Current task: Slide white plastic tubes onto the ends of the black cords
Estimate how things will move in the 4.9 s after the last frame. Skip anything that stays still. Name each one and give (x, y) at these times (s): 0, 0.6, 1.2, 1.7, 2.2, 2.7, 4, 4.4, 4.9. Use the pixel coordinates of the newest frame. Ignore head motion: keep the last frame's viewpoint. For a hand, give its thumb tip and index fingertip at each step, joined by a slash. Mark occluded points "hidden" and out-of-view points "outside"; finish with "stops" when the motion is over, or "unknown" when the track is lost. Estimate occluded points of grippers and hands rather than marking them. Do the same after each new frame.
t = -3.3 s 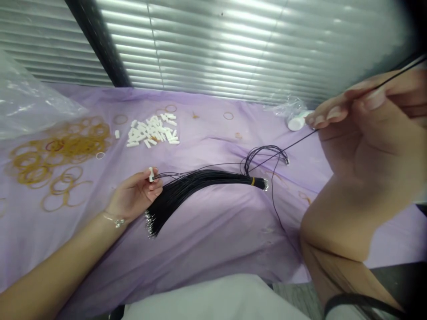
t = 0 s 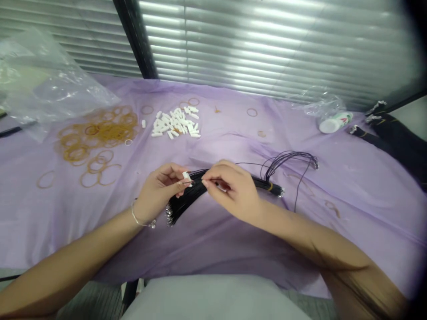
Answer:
white plastic connector tube: (187, 178) (190, 182) (189, 181) (194, 187) (180, 167) (184, 170) (194, 187) (194, 189) (187, 180)
small bunch of black cords: (199, 172) (201, 173) (202, 173) (200, 179) (200, 161) (199, 168) (216, 170) (217, 170) (200, 166)
left hand: (192, 182)/(188, 176) (194, 186)/(193, 179) (194, 185)/(193, 179) (199, 190)/(196, 186) (185, 171)/(183, 165) (190, 173)/(187, 171) (200, 191)/(195, 186) (200, 193)/(196, 188) (177, 166)/(180, 161)
right hand: (208, 184)/(204, 185) (209, 178)/(208, 179) (209, 177)/(210, 179) (208, 179)/(206, 179) (188, 200)/(188, 200) (195, 198)/(190, 201) (207, 185)/(209, 188) (203, 186)/(204, 190) (194, 222)/(190, 226)

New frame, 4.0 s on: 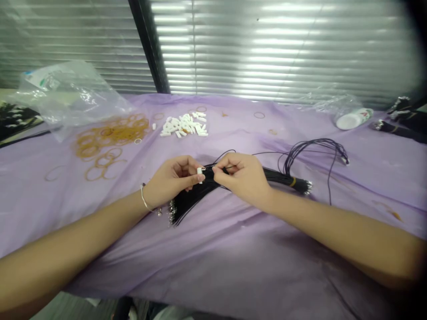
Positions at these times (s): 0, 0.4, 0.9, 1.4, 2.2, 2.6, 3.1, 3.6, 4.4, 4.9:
white plastic connector tube: (200, 174) (200, 177) (192, 165) (185, 153) (188, 168) stops
small bunch of black cords: (224, 154) (225, 155) (206, 146) (208, 150) (214, 156) (210, 162) (209, 152) (211, 151) stops
left hand: (206, 178)/(201, 174) (207, 181)/(202, 177) (181, 146)/(185, 142) (190, 156)/(194, 151) (195, 170)/(193, 171) (196, 173)/(198, 176) (197, 173)/(199, 177) (196, 175)/(199, 179) (195, 171)/(197, 174) (195, 171)/(197, 174)
right hand: (215, 171)/(217, 176) (211, 175)/(212, 179) (199, 211)/(194, 216) (190, 199)/(187, 199) (188, 202)/(185, 202) (193, 199)/(192, 202) (207, 165)/(208, 169) (206, 169)/(209, 174) (209, 174)/(213, 177) (211, 175)/(214, 180)

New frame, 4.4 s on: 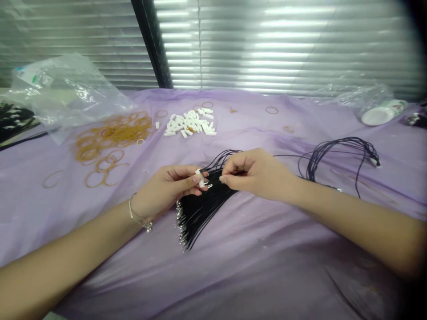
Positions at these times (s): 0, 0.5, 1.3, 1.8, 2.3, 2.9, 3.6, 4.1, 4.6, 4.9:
right hand: (223, 181)/(228, 185) (225, 183)/(229, 188) (220, 184)/(224, 191) (216, 184)/(221, 192) (217, 184)/(220, 190) (216, 183)/(221, 192) (216, 185)/(220, 192) (219, 187)/(221, 192) (217, 186)/(222, 193) (216, 187)/(218, 194)

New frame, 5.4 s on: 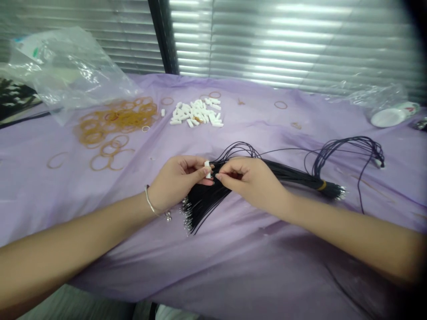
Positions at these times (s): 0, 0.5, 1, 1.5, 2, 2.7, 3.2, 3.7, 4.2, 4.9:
right hand: (222, 176)/(222, 184) (225, 175)/(223, 175) (225, 178)/(225, 183) (225, 177)/(223, 177) (226, 173)/(224, 174) (224, 172)/(223, 173) (227, 173)/(224, 177) (228, 173)/(227, 177) (227, 174)/(223, 173) (226, 174)/(223, 177)

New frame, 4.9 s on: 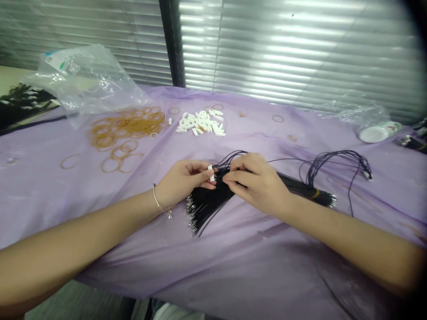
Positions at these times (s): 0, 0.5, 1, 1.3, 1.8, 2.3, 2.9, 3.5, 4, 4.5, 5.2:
right hand: (229, 179)/(226, 181) (229, 177)/(226, 177) (231, 180)/(226, 178) (223, 181)/(223, 184) (234, 175)/(230, 179) (227, 183)/(229, 191) (223, 182)/(224, 189) (202, 207)/(204, 211) (226, 173)/(225, 175) (228, 172)/(227, 175) (224, 173)/(223, 179)

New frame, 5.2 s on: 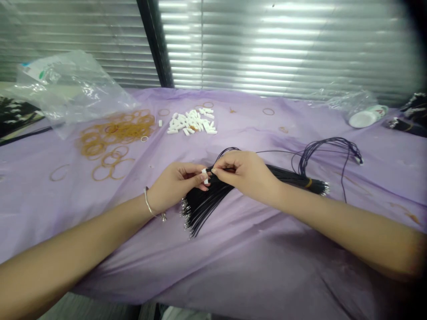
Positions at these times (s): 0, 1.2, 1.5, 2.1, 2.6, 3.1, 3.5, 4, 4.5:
white plastic connector tube: (205, 176) outside (383, 163) (370, 159) stops
white plastic connector tube: hidden hidden hidden hidden hidden (213, 139) (190, 155) (186, 167) (186, 158)
small bunch of black cords: (227, 151) (373, 151) (337, 147) (328, 148) stops
left hand: (214, 176)/(217, 177) (254, 180)/(243, 154) (253, 181)/(243, 155) (242, 162)/(235, 154) (216, 134)/(218, 133) (216, 144)/(216, 140) (189, 160)/(190, 156) (187, 169)/(186, 166) (192, 167)/(193, 152)
right hand: (216, 171)/(215, 177) outside (392, 166)/(398, 168) (405, 167)/(402, 167) (376, 172)/(374, 171) unknown

